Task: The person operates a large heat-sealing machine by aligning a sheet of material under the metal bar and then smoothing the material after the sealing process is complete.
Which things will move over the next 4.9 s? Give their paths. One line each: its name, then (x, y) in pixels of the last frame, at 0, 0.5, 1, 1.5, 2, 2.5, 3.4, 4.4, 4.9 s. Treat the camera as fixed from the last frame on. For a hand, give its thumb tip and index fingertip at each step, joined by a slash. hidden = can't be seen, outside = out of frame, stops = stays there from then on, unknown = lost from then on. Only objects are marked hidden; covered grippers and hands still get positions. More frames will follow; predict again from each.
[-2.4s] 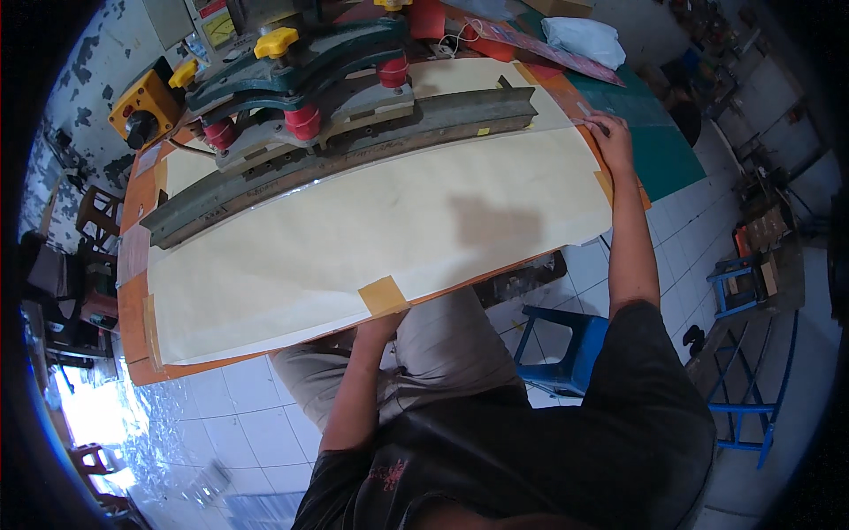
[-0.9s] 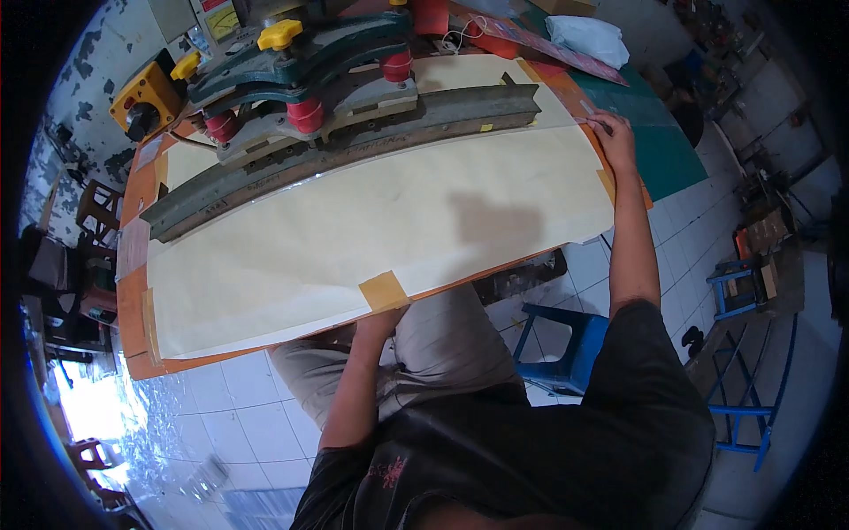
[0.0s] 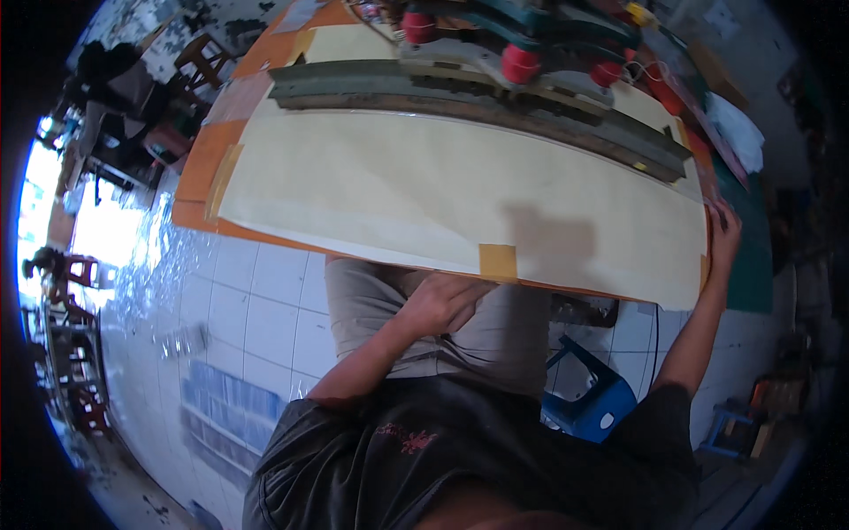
clear plastic sheet: (488, 132) (510, 124) (493, 130) (492, 129) (492, 124) (489, 132) (488, 125) stops
left hand: (474, 301)/(489, 283) (230, 200)/(220, 187) (228, 122)/(206, 108) (225, 118)/(211, 109) (226, 124)/(222, 111) (214, 124)/(213, 113) stops
right hand: (714, 210)/(717, 202) (707, 204)/(709, 195) (699, 197)/(697, 188) (700, 196)/(699, 187) (698, 196)/(697, 187) (712, 206)/(713, 199) (712, 199)/(711, 197) (729, 201)/(726, 214) (727, 204)/(732, 208)

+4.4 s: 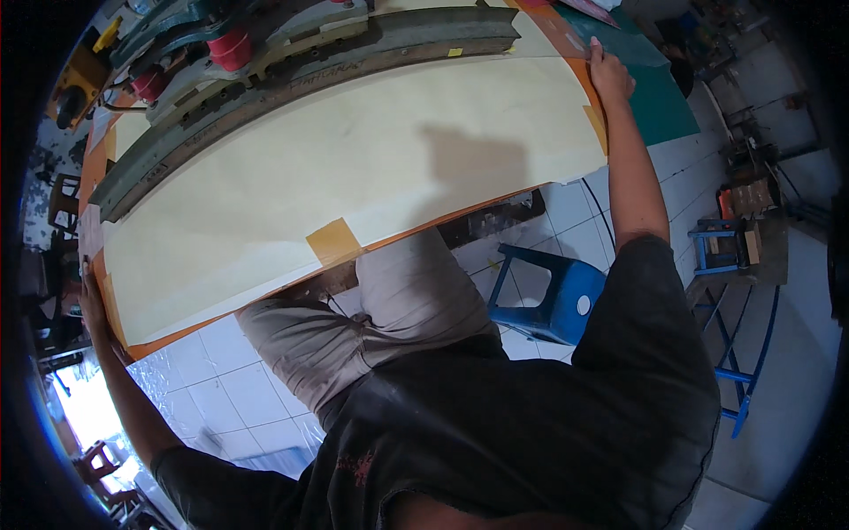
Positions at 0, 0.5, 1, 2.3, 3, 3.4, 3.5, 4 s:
clear plastic sheet: (281, 111) (277, 113) (275, 115) (296, 113) (301, 110) (304, 118) stops
left hand: (88, 270)/(88, 260) (88, 269)/(87, 260) (85, 266)/(84, 258) (88, 262)/(84, 259) (94, 199)/(91, 184) (109, 195)/(107, 164) (108, 196)/(106, 164) (110, 187)/(108, 166)

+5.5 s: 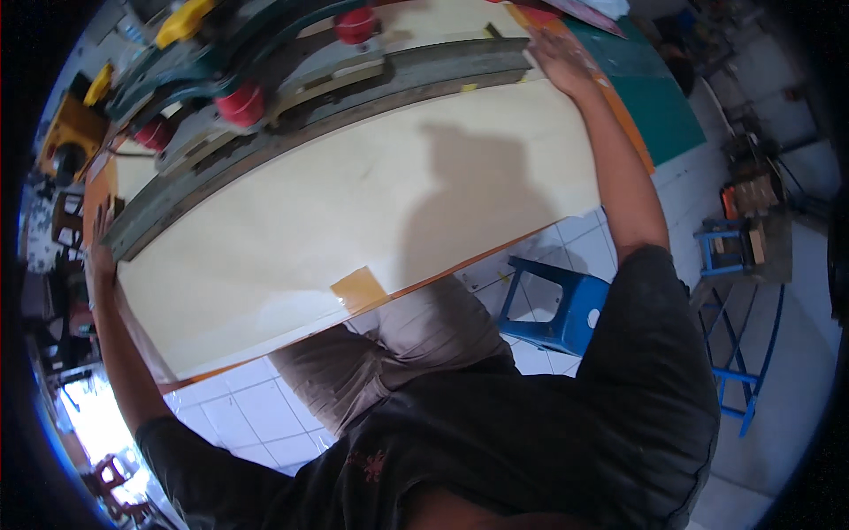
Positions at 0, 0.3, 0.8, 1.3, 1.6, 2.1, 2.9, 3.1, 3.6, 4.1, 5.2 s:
left hand: (111, 229)/(109, 206) (110, 232)/(104, 204) (110, 226)/(108, 204) (80, 237)/(75, 224) (58, 322)/(53, 306) (351, 345)/(351, 336) (288, 289)/(303, 261) (283, 288)/(298, 260) (283, 284)/(296, 258) (283, 276)/(297, 247) (276, 288)/(290, 258)
right hand: (529, 49)/(530, 28) (526, 47)/(532, 28) (527, 48)/(533, 28) (538, 44)/(541, 24) (557, 40)/(554, 30) (614, 84)/(621, 71) (625, 86)/(638, 81) stops

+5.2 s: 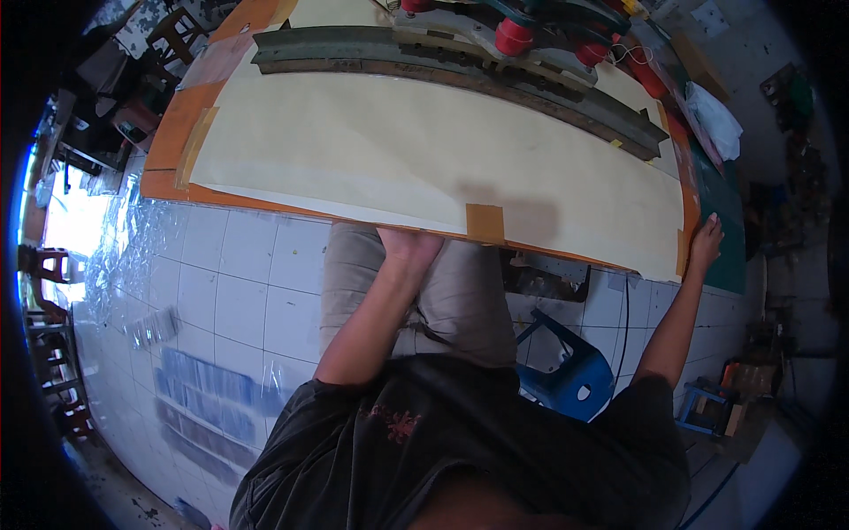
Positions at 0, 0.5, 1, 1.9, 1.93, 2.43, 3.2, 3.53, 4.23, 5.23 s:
left hand: (377, 190)/(408, 174) (380, 187)/(409, 173) (380, 188)/(410, 174) (377, 194)/(406, 176) (375, 191)/(406, 174) (364, 185)/(398, 168) (349, 192)/(386, 174) (362, 195)/(389, 179) (357, 199)/(386, 182) (364, 201)/(394, 184)

